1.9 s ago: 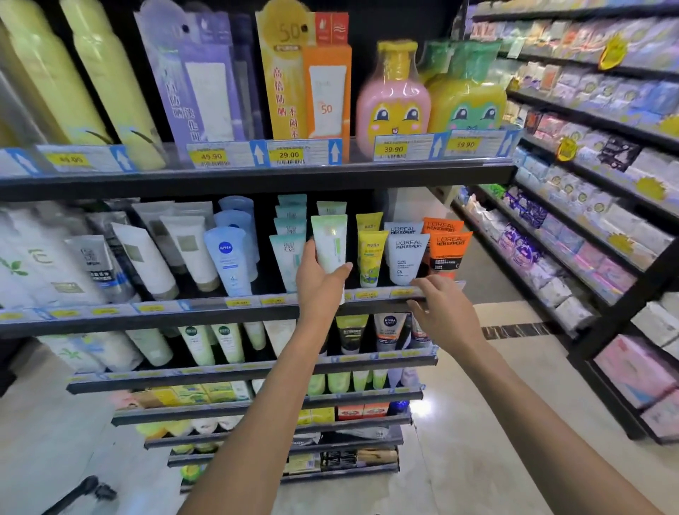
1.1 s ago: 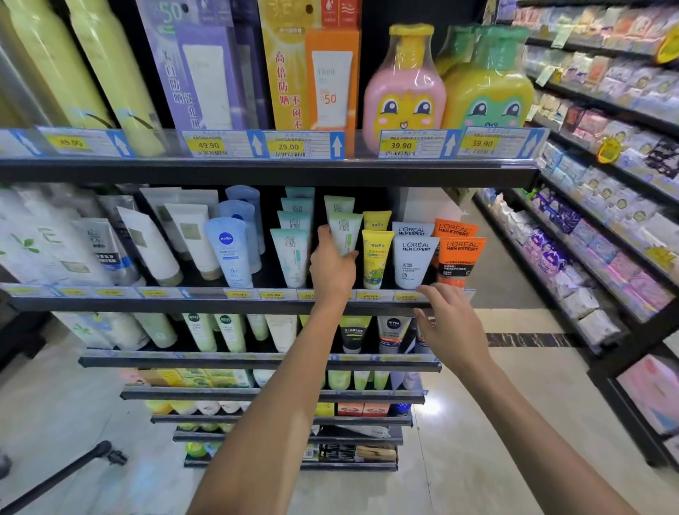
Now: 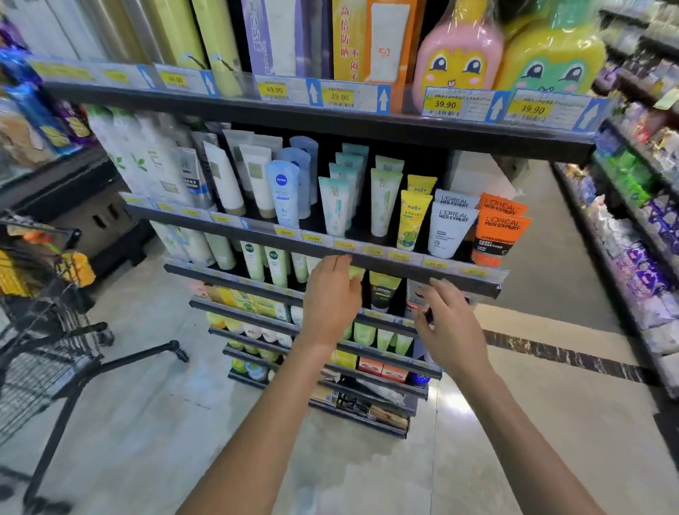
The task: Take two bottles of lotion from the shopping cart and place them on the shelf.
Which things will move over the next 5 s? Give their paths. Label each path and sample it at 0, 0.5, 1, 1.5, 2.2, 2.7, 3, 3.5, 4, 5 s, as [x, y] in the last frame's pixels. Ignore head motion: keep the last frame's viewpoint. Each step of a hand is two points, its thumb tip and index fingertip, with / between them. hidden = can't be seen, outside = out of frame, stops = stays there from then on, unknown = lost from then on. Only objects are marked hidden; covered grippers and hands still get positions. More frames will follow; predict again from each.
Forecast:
pale green and white lotion tube: hidden hidden [64, 379] [64, 379] [64, 379] [64, 379] [64, 379] [61, 383] [43, 381] outside
left hand: [358, 275]/[350, 260] [205, 406]/[196, 389] outside outside outside outside outside outside outside outside
right hand: [417, 312]/[421, 290] [269, 396]/[267, 368] [33, 456]/[41, 427] outside outside outside outside [57, 372]/[55, 376] [39, 374]/[38, 375] outside

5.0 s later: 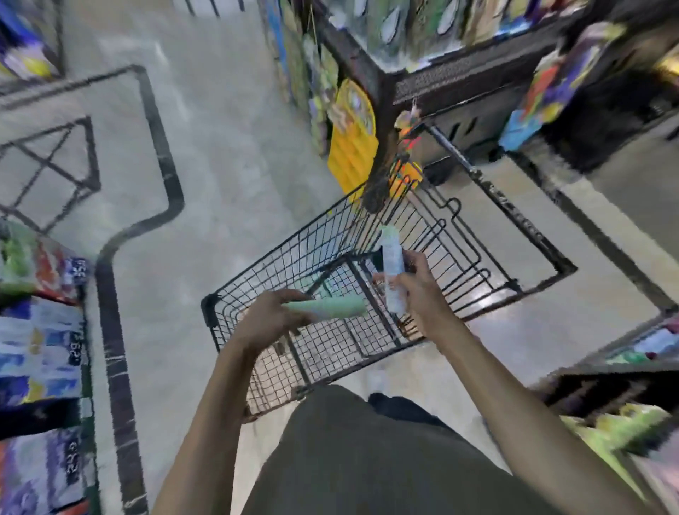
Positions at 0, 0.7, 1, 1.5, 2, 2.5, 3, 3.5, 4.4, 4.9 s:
light green tube with round dark logo: [326, 308] [462, 424] outside outside outside outside outside outside outside outside
pale green and white lotion tube: [394, 270] [571, 463] outside outside hidden hidden hidden outside hidden hidden
left hand: [311, 319]/[310, 304] [478, 401]/[479, 390] outside outside outside outside outside outside outside unknown
right hand: [387, 281]/[393, 258] [549, 478]/[575, 457] outside outside unknown

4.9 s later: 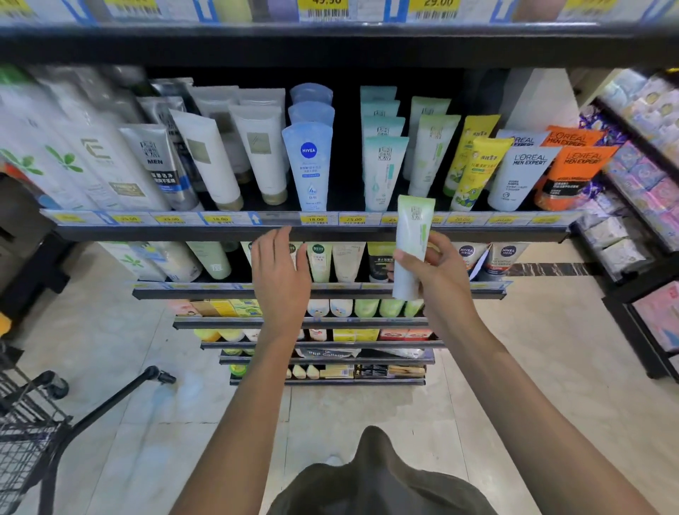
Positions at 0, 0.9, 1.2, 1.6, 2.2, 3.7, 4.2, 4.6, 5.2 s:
pale green and white lotion tube: [411, 245] [429, 166] [433, 171] stops
white tube with olive square label: [262, 152] [262, 152] [262, 152] [262, 152] [262, 152] [263, 149] [264, 155] [259, 163] [260, 166]
left hand: [301, 244]/[287, 230] [301, 228]/[286, 211] [300, 228]/[286, 211] [300, 228]/[286, 210] [299, 230]/[287, 212] [283, 180]/[250, 161] [279, 180]/[252, 168] [276, 190]/[244, 178] [218, 196]/[193, 183]
right hand: [394, 254]/[412, 234] [408, 174]/[436, 165] [412, 185]/[434, 174] [418, 186]/[438, 179] [418, 193]/[438, 183] [291, 188]/[325, 172] [294, 188]/[324, 180] [293, 189]/[324, 179] [365, 188]/[400, 181]

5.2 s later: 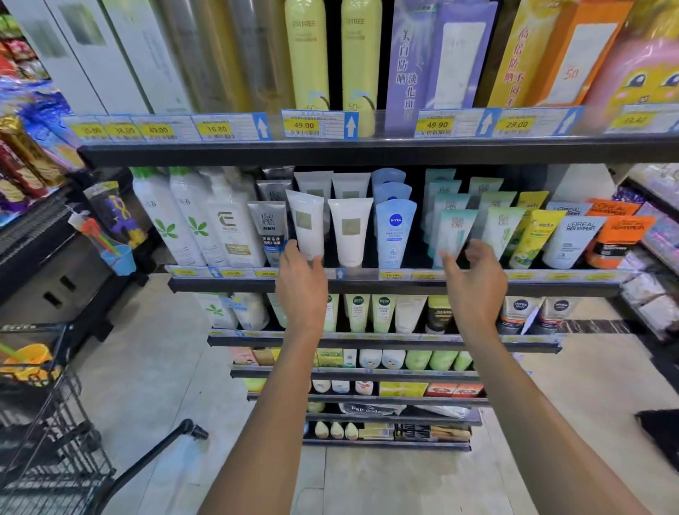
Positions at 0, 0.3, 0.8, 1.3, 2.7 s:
left hand: [318, 256]/[297, 245] [318, 251]/[297, 240] [323, 245]/[301, 239] [328, 247]/[304, 245] [346, 293]/[329, 282]
right hand: [444, 249]/[470, 243] [437, 248]/[454, 240] [436, 248]/[455, 241] [436, 248]/[457, 248] [448, 301]/[458, 281]

